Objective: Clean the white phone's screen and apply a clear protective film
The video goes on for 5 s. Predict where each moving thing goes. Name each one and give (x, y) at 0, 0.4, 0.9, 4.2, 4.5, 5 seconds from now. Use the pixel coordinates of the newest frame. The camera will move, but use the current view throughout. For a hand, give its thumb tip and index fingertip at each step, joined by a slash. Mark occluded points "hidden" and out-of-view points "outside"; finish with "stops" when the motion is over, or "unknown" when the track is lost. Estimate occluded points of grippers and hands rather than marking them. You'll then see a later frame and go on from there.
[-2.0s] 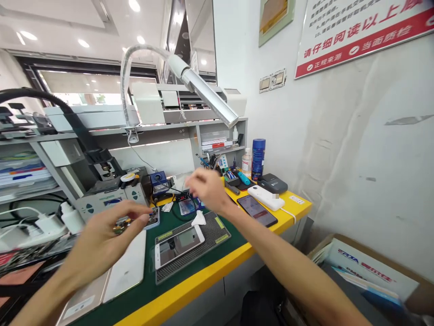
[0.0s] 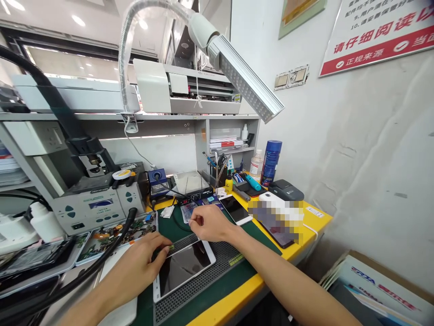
small white cleaning wipe: (206, 232) (206, 232) (206, 232) (206, 232) (205, 228) (205, 221)
left hand: (170, 246)/(174, 249) (172, 252)/(173, 247) (174, 279)/(173, 244) unknown

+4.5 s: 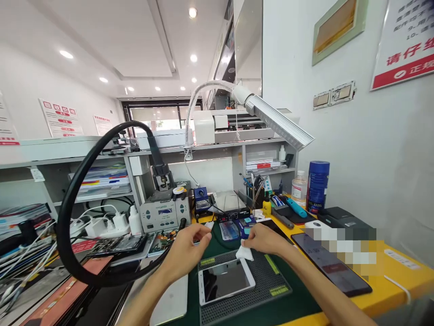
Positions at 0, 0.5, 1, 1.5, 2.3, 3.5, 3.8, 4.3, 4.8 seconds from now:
small white cleaning wipe: (245, 249) (246, 244) (249, 237) (250, 238) (261, 253) (256, 273) (250, 260) (264, 287) (263, 283)
left hand: (211, 233)/(212, 236) (208, 243)/(211, 245) (209, 290)/(211, 256) (210, 300)/(218, 271) (214, 296)/(219, 272) (211, 300)/(218, 276) (212, 301)/(218, 274) stops

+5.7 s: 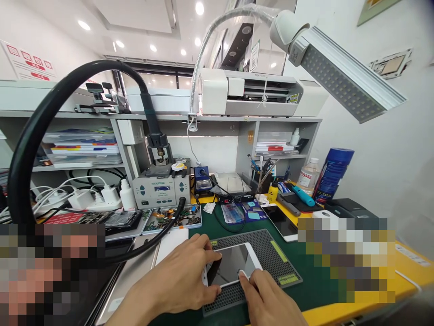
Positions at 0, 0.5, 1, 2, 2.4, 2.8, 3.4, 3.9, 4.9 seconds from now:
small white cleaning wipe: (241, 273) (244, 273) (250, 270) (263, 262) (251, 244) (253, 245) (250, 245) (247, 244) (204, 252)
left hand: (220, 291)/(225, 262) (207, 302)/(224, 259) (211, 290)/(224, 259) (206, 297)/(225, 260) (206, 298)/(224, 259) (208, 299)/(224, 261) (209, 297)/(223, 256) (209, 303)/(208, 261) (209, 303)/(199, 271)

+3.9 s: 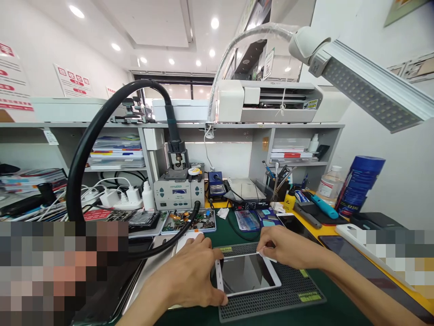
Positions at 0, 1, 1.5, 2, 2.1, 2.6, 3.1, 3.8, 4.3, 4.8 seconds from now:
small white cleaning wipe: (263, 254) (220, 257) (246, 259) (270, 255) (271, 257) (280, 268) (290, 285) (279, 290) (246, 289) (253, 295)
left hand: (227, 308)/(224, 266) (227, 309)/(215, 275) (223, 307)/(214, 275) (225, 305)/(216, 275) (224, 303)/(216, 275) (225, 301)/(217, 276) (225, 303)/(218, 275) (225, 304)/(220, 272) (224, 308)/(215, 276) (222, 306)/(214, 277)
right hand: (265, 249)/(263, 261) (226, 256)/(228, 266) (246, 253)/(246, 266) (266, 251)/(265, 258) (268, 251)/(266, 259) (275, 259)/(271, 266) (281, 274)/(280, 283) (283, 287)/(289, 306) (255, 294)/(254, 312) (236, 304)/(234, 308)

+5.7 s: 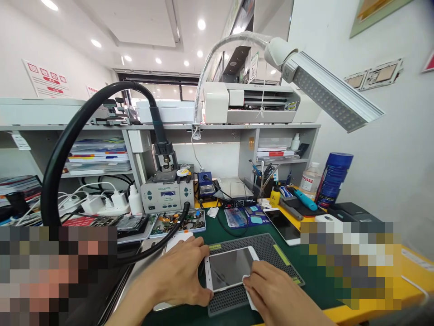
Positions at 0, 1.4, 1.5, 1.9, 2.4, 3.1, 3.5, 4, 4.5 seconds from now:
small white cleaning wipe: (250, 294) (254, 250) (253, 247) (252, 249) hidden hidden (233, 248) (244, 248) (247, 248)
left hand: (209, 301)/(205, 270) (209, 297)/(208, 267) (208, 297)/(207, 267) (209, 298)/(208, 267) (209, 300)/(206, 270) (211, 300)/(203, 274) (215, 297)/(211, 269) (218, 296)/(216, 267) (218, 293)/(217, 261)
right hand: (252, 284)/(248, 295) (254, 245)/(258, 256) (254, 242)/(257, 255) (252, 243)/(250, 253) (227, 253)/(225, 266) (218, 251)/(220, 262) (230, 246)/(234, 259) (242, 243)/(245, 255) (245, 243)/(244, 252)

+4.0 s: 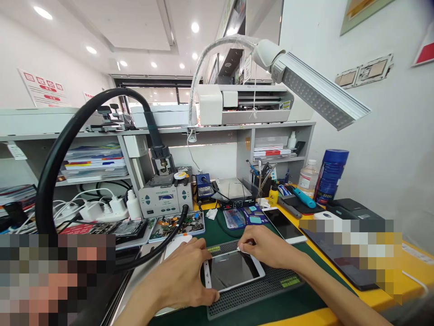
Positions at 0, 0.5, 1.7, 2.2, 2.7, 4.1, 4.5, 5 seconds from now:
small white cleaning wipe: (243, 249) (245, 249) (211, 256) (206, 289) (208, 304) (255, 250) (257, 251) (260, 254)
left hand: (217, 299)/(215, 269) (216, 296)/(215, 264) (284, 306)/(263, 266) (293, 313)/(265, 267) (289, 311)/(262, 281) (256, 292)/(261, 278) (236, 294)/(246, 270) (235, 297)/(249, 269)
right hand: (240, 244)/(243, 257) (243, 244)/(243, 253) (217, 254)/(216, 266) (206, 279)/(204, 292) (214, 299)/(211, 318) (254, 247)/(253, 251) (254, 247)/(253, 251) (256, 248)/(255, 255)

